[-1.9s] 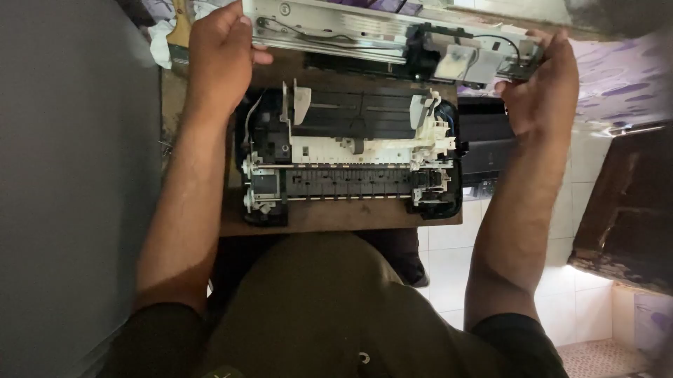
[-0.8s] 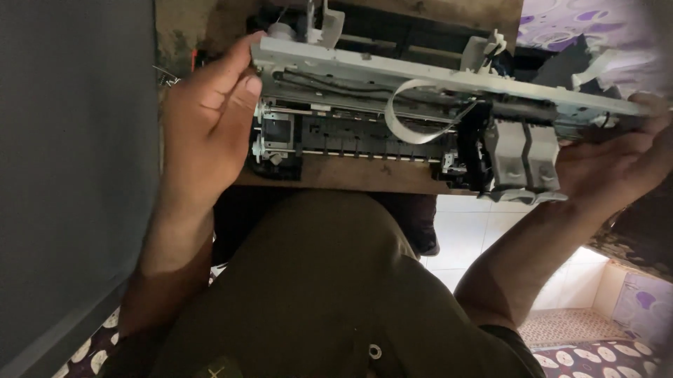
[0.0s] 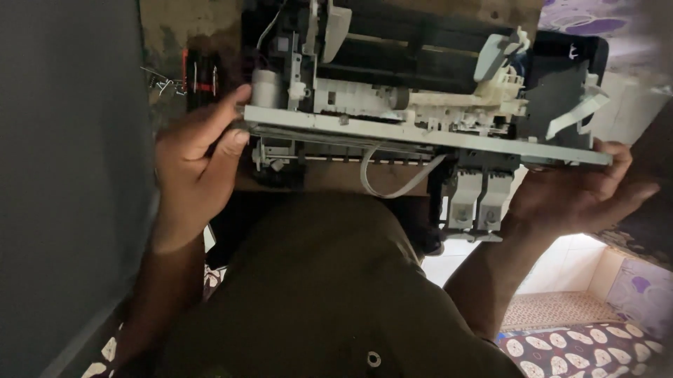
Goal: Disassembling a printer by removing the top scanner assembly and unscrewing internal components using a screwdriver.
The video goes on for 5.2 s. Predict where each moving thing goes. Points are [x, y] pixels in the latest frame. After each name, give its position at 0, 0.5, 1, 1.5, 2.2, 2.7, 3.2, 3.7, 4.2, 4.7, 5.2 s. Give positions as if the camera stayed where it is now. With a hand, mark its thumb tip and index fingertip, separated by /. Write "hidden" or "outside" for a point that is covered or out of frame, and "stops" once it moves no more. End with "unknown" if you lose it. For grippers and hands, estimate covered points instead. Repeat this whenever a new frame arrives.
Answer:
metal printer carriage rail assembly: [431, 138] [423, 143] [431, 131] [436, 123] [422, 108] [418, 100] [412, 100] [411, 105] [414, 106] [420, 113] [411, 144]
small white plastic clip: hidden [404, 124] [408, 112] [408, 104] [399, 88] [397, 81] [394, 82] [393, 86] [394, 87] [395, 92] [386, 120]
left hand: [246, 127]/[241, 88] [249, 140]/[246, 108] [258, 132]/[258, 109] [259, 127]/[259, 105] [248, 110]/[251, 90] [250, 100]/[254, 79] [247, 100]/[251, 76] [240, 107]/[249, 85] [239, 117]/[246, 92] [245, 101]/[249, 81] [270, 120]/[266, 85]
right hand: [650, 186]/[596, 157] [635, 200]/[584, 150] [636, 182]/[592, 132] [621, 168]/[584, 118] [607, 164]/[578, 97] [607, 153]/[569, 101] [610, 145]/[564, 106] [614, 148]/[565, 110] [609, 144]/[564, 103] [616, 165]/[574, 123] [598, 137]/[581, 138]

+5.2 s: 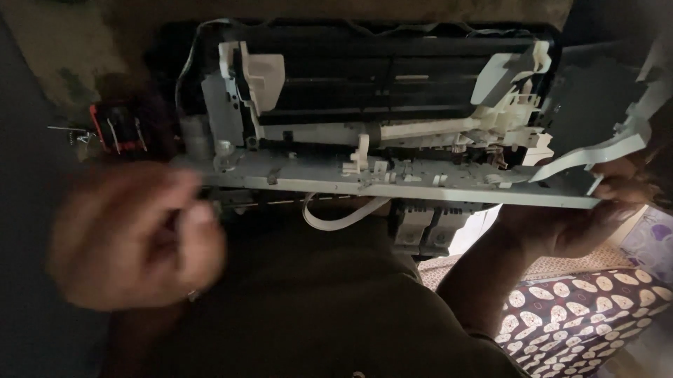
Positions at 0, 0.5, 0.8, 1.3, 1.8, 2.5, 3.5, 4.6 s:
metal printer carriage rail assembly: [391, 183] [401, 193] [395, 197] [392, 198] [393, 200] [388, 204] [388, 211] [392, 211]
small white plastic clip: [362, 153] hidden hidden hidden hidden hidden hidden [361, 183]
left hand: [202, 214]/[187, 179] [359, 153]/[354, 178] [360, 153]/[353, 175] [362, 145]/[348, 170] [361, 146]/[359, 178] [356, 148]/[348, 182] [357, 240]/[361, 178] [375, 229]/[366, 163]
right hand: [621, 204]/[600, 198] [623, 229]/[599, 219] [569, 247]/[624, 228] [576, 235]/[620, 233] [563, 239]/[604, 235] [560, 240]/[595, 246] [576, 195]/[609, 230] [595, 260]/[595, 244]

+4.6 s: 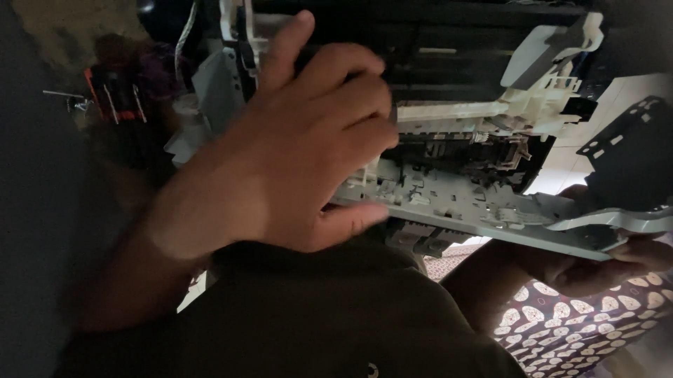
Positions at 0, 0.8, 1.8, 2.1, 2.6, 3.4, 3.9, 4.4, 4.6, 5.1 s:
metal printer carriage rail assembly: [402, 197] [395, 203] [397, 181] [396, 180] [391, 171] [385, 166] [382, 184] [387, 175] stops
small white plastic clip: [372, 168] hidden [110, 132] [129, 153] [136, 164] [154, 175] [142, 194] [134, 206] [142, 206] [162, 207]
left hand: [384, 219]/[379, 146] [381, 160]/[381, 136] [73, 109]/[114, 102] [178, 136]/[192, 96] [181, 148]/[164, 109] [213, 166]/[187, 144] [166, 210]/[148, 179] [179, 207]/[165, 170] [185, 205]/[171, 170] [199, 199]/[193, 194]
right hand: [615, 262]/[618, 246] [543, 215]/[569, 208] [603, 241]/[600, 225] [587, 244]/[599, 222] [623, 221]/[642, 175] [627, 203]/[601, 189] [617, 194]/[593, 183] [611, 183]/[589, 173] [616, 180]/[590, 173] [614, 174]/[593, 171]

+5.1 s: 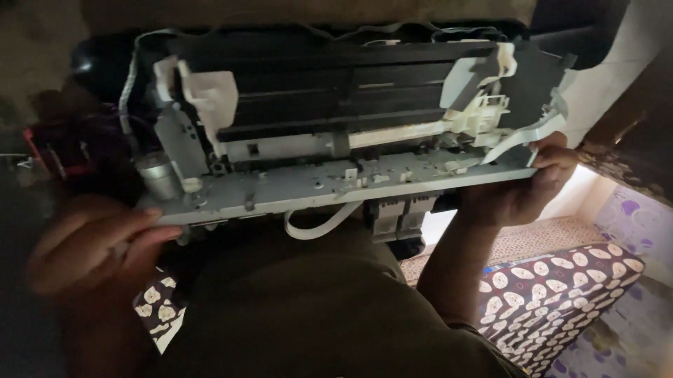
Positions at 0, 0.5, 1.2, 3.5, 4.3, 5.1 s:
metal printer carriage rail assembly: [352, 187] [345, 185] [357, 183] [306, 160] [349, 152] [359, 154]
small white plastic clip: [119, 250] [117, 245] [103, 235] hidden [43, 208] [93, 208]
left hand: [160, 235]/[153, 231] [173, 225]/[153, 206] [167, 211]/[132, 205] [7, 198]/outside [100, 187]/[81, 166] [137, 184]/[129, 168]
right hand: [553, 169]/[535, 166] [542, 158]/[551, 136] [564, 174]/[588, 131] [534, 163]/[535, 134] [536, 157]/[532, 143] [534, 137]/[535, 129]

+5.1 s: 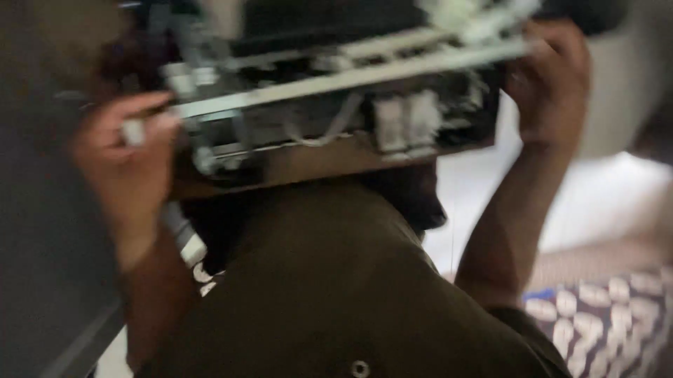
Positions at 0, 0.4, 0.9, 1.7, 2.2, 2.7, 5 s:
metal printer carriage rail assembly: [355, 78] [343, 83] [340, 86] [339, 77] [339, 76] [334, 73] [370, 51]
left hand: [169, 117]/[162, 100] [173, 108]/[151, 108] [195, 133]/[162, 106] [148, 94]/[165, 102] [158, 97]/[164, 94] [183, 101]/[160, 90] unknown
right hand: [528, 47]/[531, 44] [531, 44]/[536, 39] [535, 43]/[531, 35] [534, 41]/[529, 35] [535, 40]/[531, 23] [520, 19]/[522, 1] outside

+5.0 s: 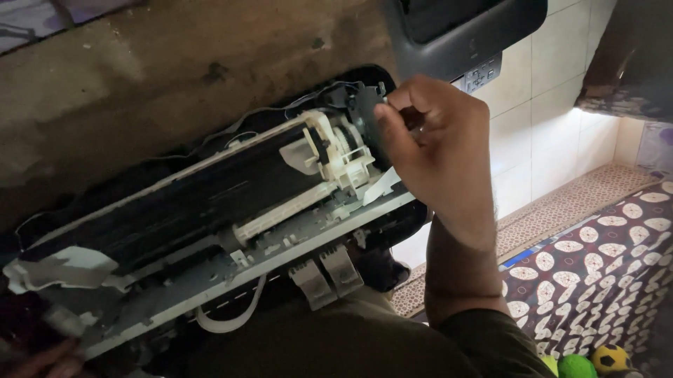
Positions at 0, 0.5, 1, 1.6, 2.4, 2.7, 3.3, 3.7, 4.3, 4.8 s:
metal printer carriage rail assembly: [263, 262] [266, 269] [263, 249] [272, 242] [275, 241] [273, 242] stops
right hand: [378, 104]/[391, 130] [370, 111]/[388, 132] [374, 110]/[388, 127] [401, 167]/[423, 125] [403, 166]/[416, 121] [417, 182]/[405, 153] [401, 173]/[408, 155] [394, 210]/[407, 119] [372, 228]/[375, 101] [364, 218]/[368, 99]

